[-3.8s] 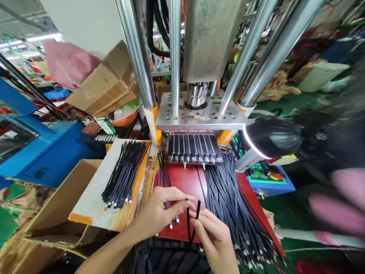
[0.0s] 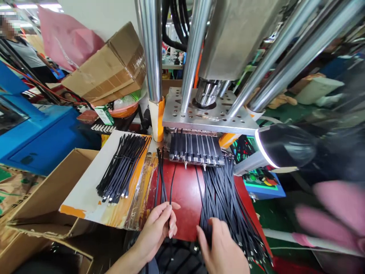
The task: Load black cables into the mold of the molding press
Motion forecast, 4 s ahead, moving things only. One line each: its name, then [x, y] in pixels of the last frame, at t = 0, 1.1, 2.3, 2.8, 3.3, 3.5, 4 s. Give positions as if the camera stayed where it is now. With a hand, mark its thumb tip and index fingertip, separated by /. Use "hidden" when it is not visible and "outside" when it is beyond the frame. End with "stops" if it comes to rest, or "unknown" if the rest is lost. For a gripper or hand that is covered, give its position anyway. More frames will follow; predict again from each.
pair of flat black cables: [185, 215] [190, 225] [187, 217] [188, 149] [190, 141] stops
left hand: [174, 203]/[178, 208] [190, 225]/[197, 238] [199, 195]/[198, 204] [181, 136]/[182, 137] [183, 164]/[189, 156] [185, 164]/[189, 157] [192, 172]/[193, 155]

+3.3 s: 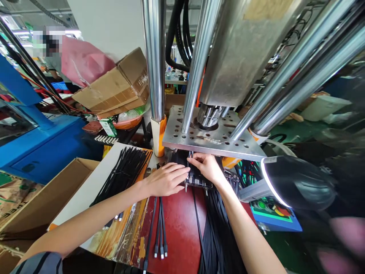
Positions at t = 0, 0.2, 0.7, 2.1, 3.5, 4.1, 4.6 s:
pair of flat black cables: hidden hidden hidden [179, 221] [191, 268] outside [196, 273]
left hand: [182, 186]/[189, 178] [185, 185]/[190, 178] [192, 195]/[194, 176] [150, 207]/[151, 207] [188, 261]/[191, 239] [202, 255]/[199, 253] [220, 261]/[210, 253]
right hand: [187, 156]/[191, 165] [188, 157]/[189, 163] [200, 166]/[192, 162] [200, 240]/[200, 249] [181, 267]/[171, 262] [203, 267]/[192, 251] [194, 249]/[195, 268]

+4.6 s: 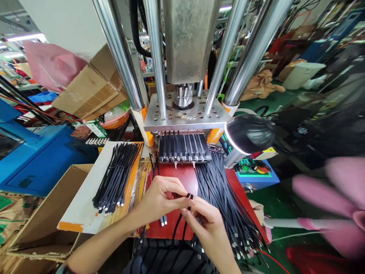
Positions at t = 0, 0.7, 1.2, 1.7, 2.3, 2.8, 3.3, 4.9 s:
pair of flat black cables: [184, 219] [188, 146] [188, 142] [189, 143] [189, 144] [190, 148] [190, 147] [189, 144]
left hand: [198, 204]/[193, 203] [182, 140]/[182, 134] [188, 167]/[190, 155] [194, 167]/[193, 153] [189, 148]/[191, 138] [188, 140]/[187, 133] [186, 132]/[187, 133] [149, 199]/[148, 198]
right hand: [182, 206]/[185, 219] [186, 142]/[196, 149] [187, 139]/[195, 145] [190, 137]/[189, 140] [193, 137]/[189, 133] [191, 130]/[187, 125] [199, 140]/[188, 136] unknown

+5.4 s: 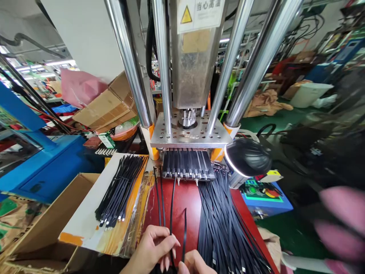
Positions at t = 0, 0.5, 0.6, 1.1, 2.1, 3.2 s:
pair of flat black cables: [178, 240] [185, 242] [184, 244] [184, 245] [191, 204] [204, 164]
left hand: [178, 236]/[178, 251] outside [184, 271]/[179, 267] [190, 224]/[192, 235] [198, 166]/[190, 171] [198, 179]/[203, 171]

